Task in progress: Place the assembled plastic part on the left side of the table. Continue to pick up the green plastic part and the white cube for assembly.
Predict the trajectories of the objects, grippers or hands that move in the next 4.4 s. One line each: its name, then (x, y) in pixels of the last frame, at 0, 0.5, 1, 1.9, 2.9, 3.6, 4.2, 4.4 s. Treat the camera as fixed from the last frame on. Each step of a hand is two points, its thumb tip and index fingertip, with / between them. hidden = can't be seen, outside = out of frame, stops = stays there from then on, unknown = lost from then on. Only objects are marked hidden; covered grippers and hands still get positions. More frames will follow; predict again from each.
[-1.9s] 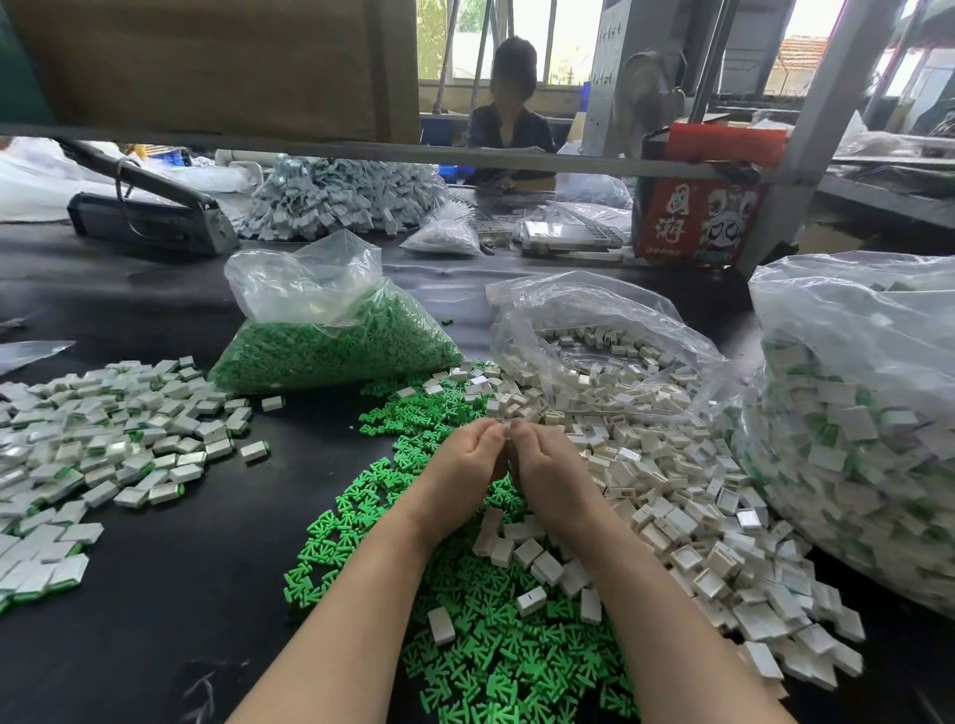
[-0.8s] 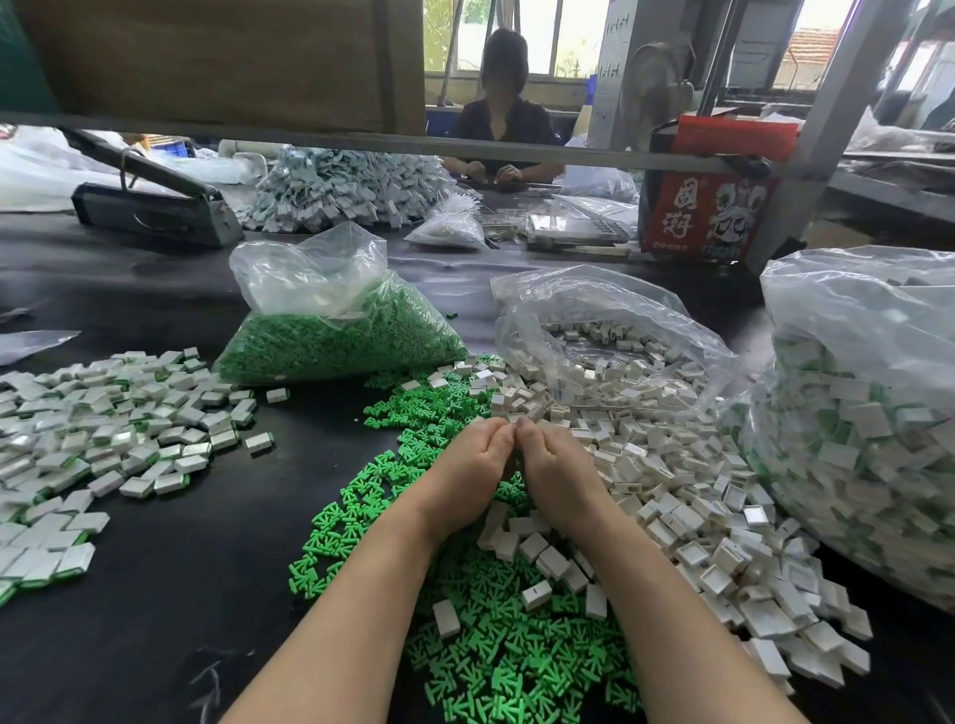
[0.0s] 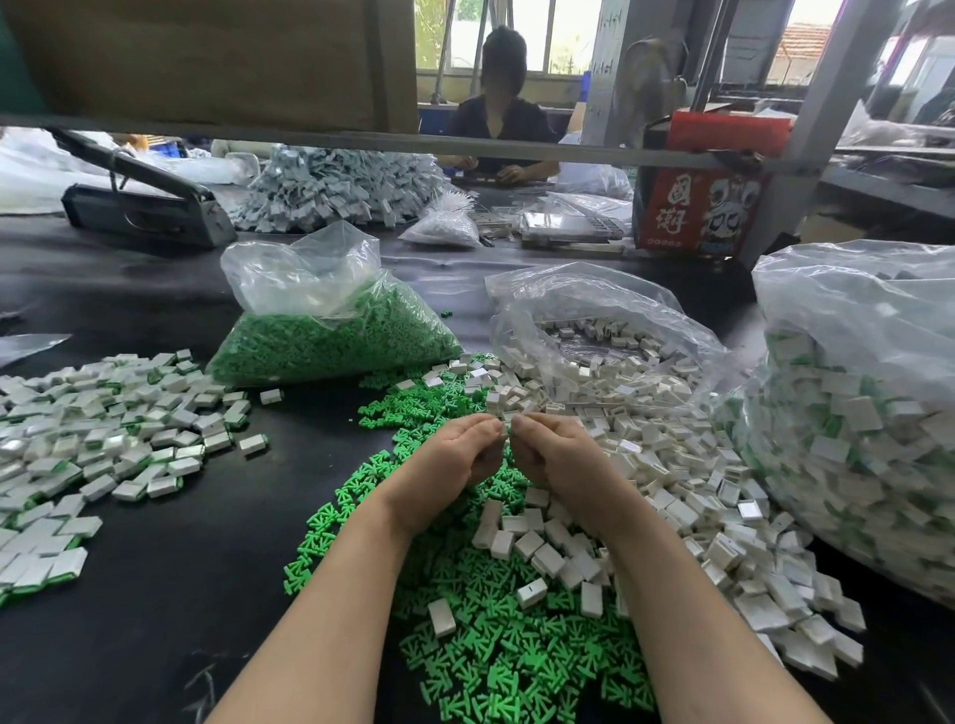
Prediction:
white plastic housing with green insert: (506, 424) (507, 432) (504, 419) (516, 397) hidden hidden (509, 399) hidden
left hand: (505, 424)/(513, 444) (512, 430)/(517, 463) (506, 419)/(531, 436) (516, 406)/(531, 403) (525, 407)/(533, 413) (522, 413)/(524, 419) (502, 394)/(499, 388) (407, 404)/(403, 385)
right hand: (510, 424)/(529, 453) (505, 430)/(515, 460) (507, 405)/(508, 459) (521, 385)/(484, 427) (508, 394)/(502, 441) (510, 397)/(497, 443) (530, 386)/(517, 429) (534, 390)/(527, 431)

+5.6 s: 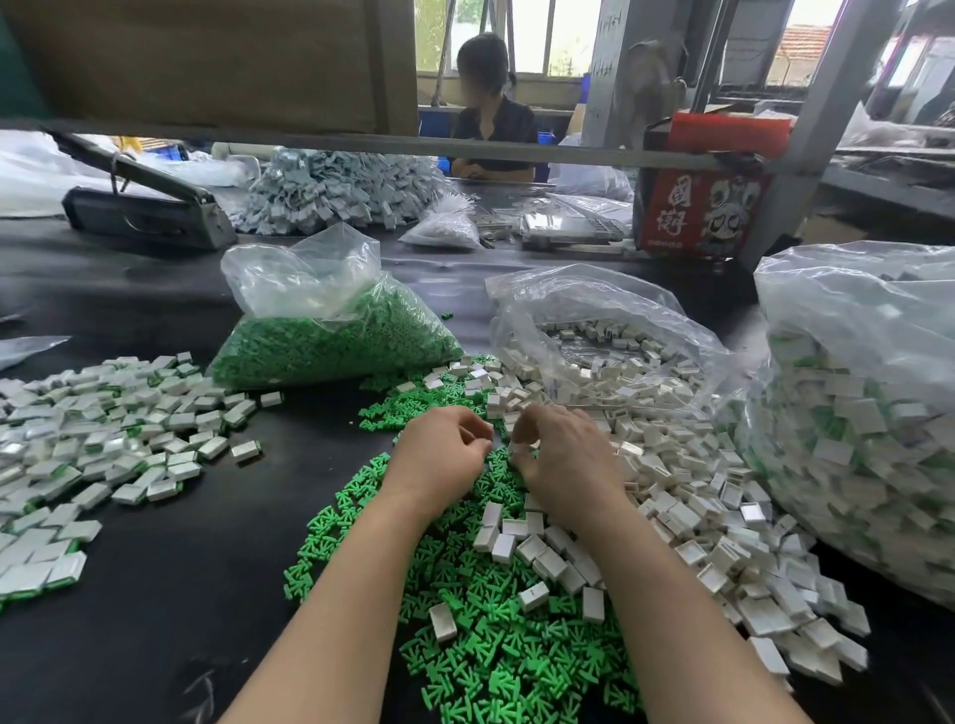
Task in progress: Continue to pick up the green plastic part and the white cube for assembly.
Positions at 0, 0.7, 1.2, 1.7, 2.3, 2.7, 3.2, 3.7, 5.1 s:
white plastic housing: hidden (479, 393) (467, 391) (486, 393) (506, 398) (507, 399) (512, 409) stops
left hand: (488, 437)/(496, 437) (474, 399)/(478, 387) (465, 390)/(466, 385) (480, 391)/(482, 378) (515, 399)/(506, 399) (515, 401)/(515, 398) (514, 404)/(517, 402) (508, 412)/(518, 446) (510, 403)/(519, 440)
right hand: (508, 442)/(511, 429) (480, 475)/(485, 455) (501, 429)/(504, 430) (520, 404)/(520, 394) (537, 391)/(537, 384) (527, 393)/(530, 392) (524, 397)/(520, 406) (524, 397)/(518, 426) (529, 392)/(519, 419)

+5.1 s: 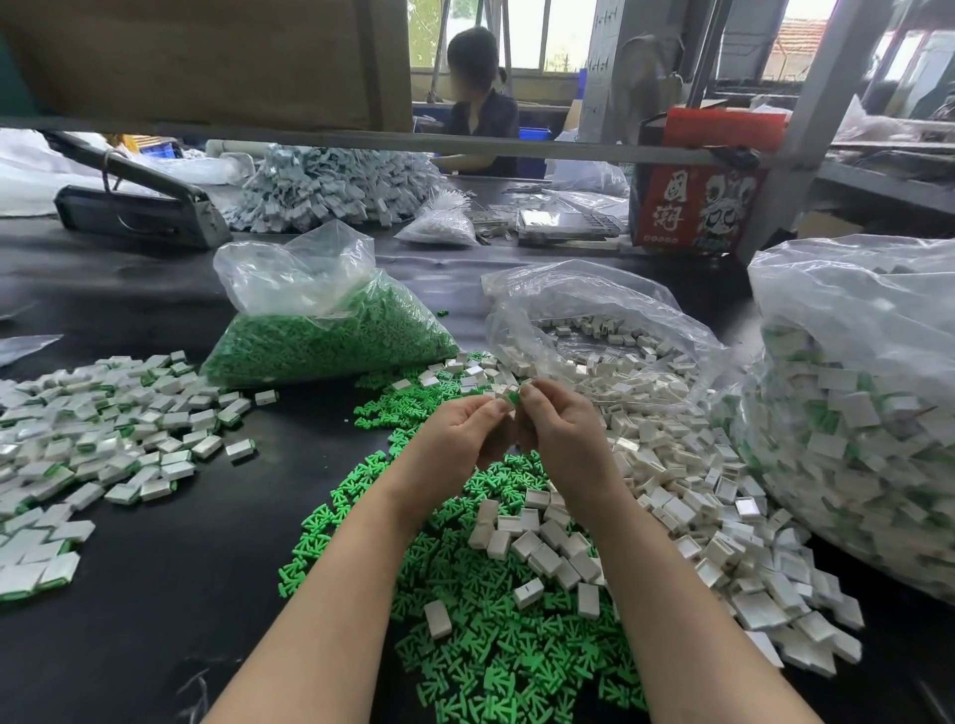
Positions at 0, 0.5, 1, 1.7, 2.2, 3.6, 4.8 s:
white plastic housing: (504, 405) (501, 404) (502, 404) (500, 424) (501, 425) (489, 419) (493, 429)
small green plastic insert: (513, 397) (508, 397) (512, 395) (505, 418) hidden (511, 399) (498, 427)
left hand: (505, 400)/(514, 437) (502, 402)/(514, 438) (504, 402)/(519, 430) (502, 420)/(499, 450) (503, 430)/(512, 457) (490, 413)/(496, 443) (499, 424)/(502, 447)
right hand: (524, 389)/(514, 416) (520, 389)/(512, 419) (523, 389)/(514, 417) (510, 416)/(513, 445) (505, 417)/(511, 464) (514, 400)/(509, 426) (503, 416)/(507, 450)

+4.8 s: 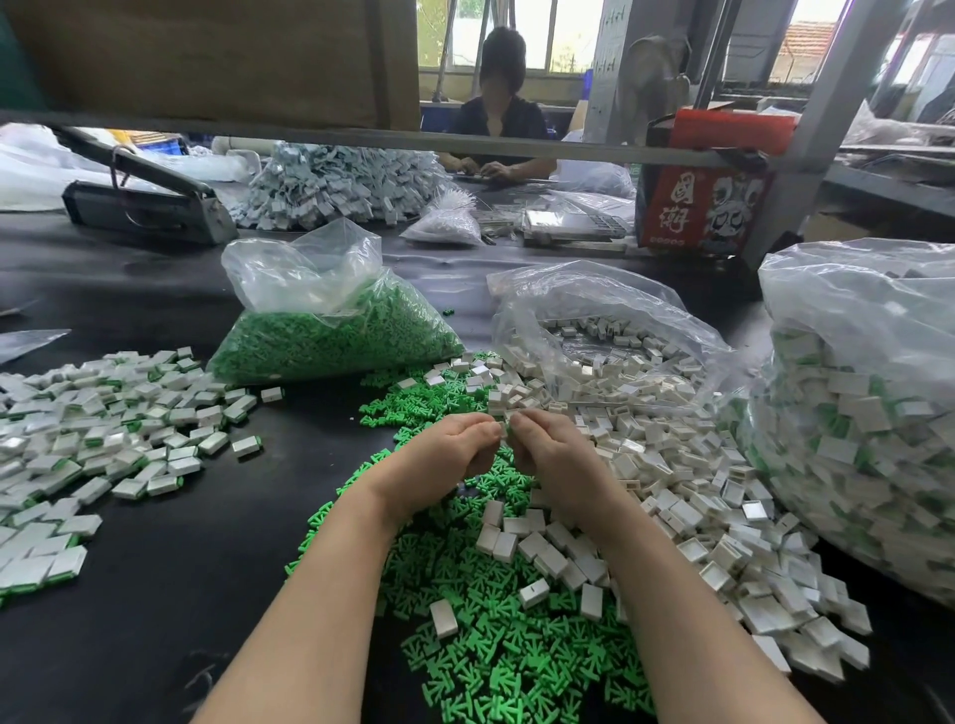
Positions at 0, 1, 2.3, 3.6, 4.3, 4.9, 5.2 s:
white plastic housing: (500, 428) hidden hidden hidden hidden hidden (515, 415)
left hand: (506, 424)/(509, 447) (512, 418)/(533, 438) (514, 418)/(538, 429) (507, 417)/(522, 445) (518, 421)/(542, 434) (522, 423)/(544, 441) (514, 419)/(541, 425)
right hand: (510, 416)/(513, 450) (517, 412)/(505, 453) (525, 402)/(507, 450) (534, 404)/(527, 446) (513, 411)/(508, 449) (519, 417)/(513, 457) (522, 405)/(503, 440)

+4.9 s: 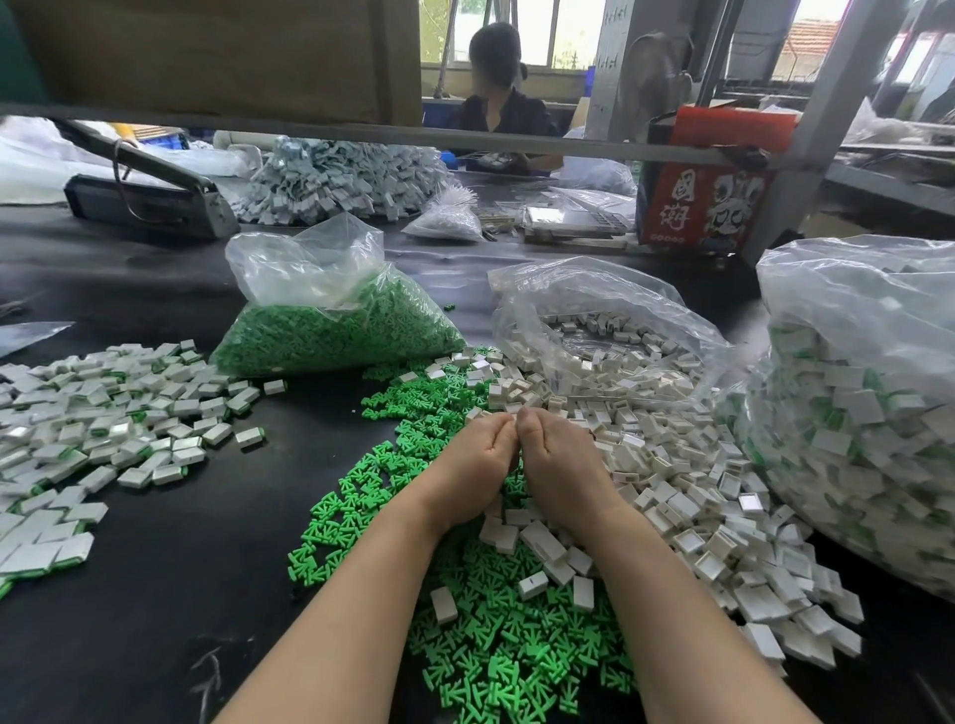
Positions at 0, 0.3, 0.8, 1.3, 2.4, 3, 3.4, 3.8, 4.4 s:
white plastic housing: hidden (517, 408) (518, 411) hidden (529, 390) hidden hidden hidden (526, 395)
left hand: (523, 416)/(545, 433) (515, 412)/(542, 418) (518, 412)/(543, 434) (520, 415)/(547, 425) (529, 390)/(551, 378) (516, 401)/(532, 404) (517, 402)/(532, 410) (522, 400)/(544, 403) (524, 394)/(536, 397)
right hand: (521, 410)/(514, 448) (524, 398)/(505, 432) (522, 400)/(515, 432) (513, 405)/(499, 446) (540, 368)/(489, 400) (519, 385)/(490, 415) (514, 392)/(481, 415) (515, 393)/(493, 421) (545, 376)/(498, 407)

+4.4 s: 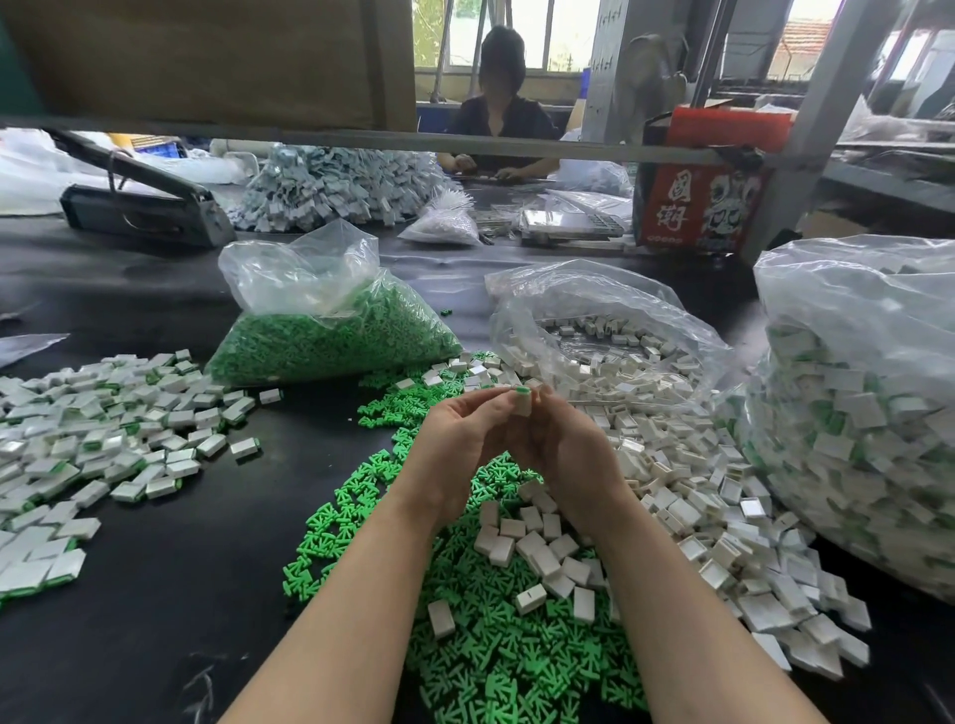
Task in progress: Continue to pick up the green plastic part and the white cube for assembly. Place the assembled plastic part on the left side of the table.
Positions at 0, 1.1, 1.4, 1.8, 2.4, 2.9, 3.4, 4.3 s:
white plastic housing: (521, 403) (277, 435) (266, 439) stops
small green plastic insert: (522, 391) (281, 433) (269, 445) stops
left hand: (519, 401)/(532, 404) (270, 433)/(263, 428) (375, 390)/(375, 376) (506, 441)/(516, 414) (511, 409)/(513, 419) (484, 412)/(476, 393) (478, 406)/(482, 386) (500, 402)/(501, 390)
right hand: (541, 382)/(493, 414) (542, 397)/(537, 416) (528, 423)/(536, 419) (526, 422)/(526, 419) (510, 416)/(514, 410) (475, 470)/(486, 453) (510, 407)/(509, 402) (508, 398)/(513, 390)

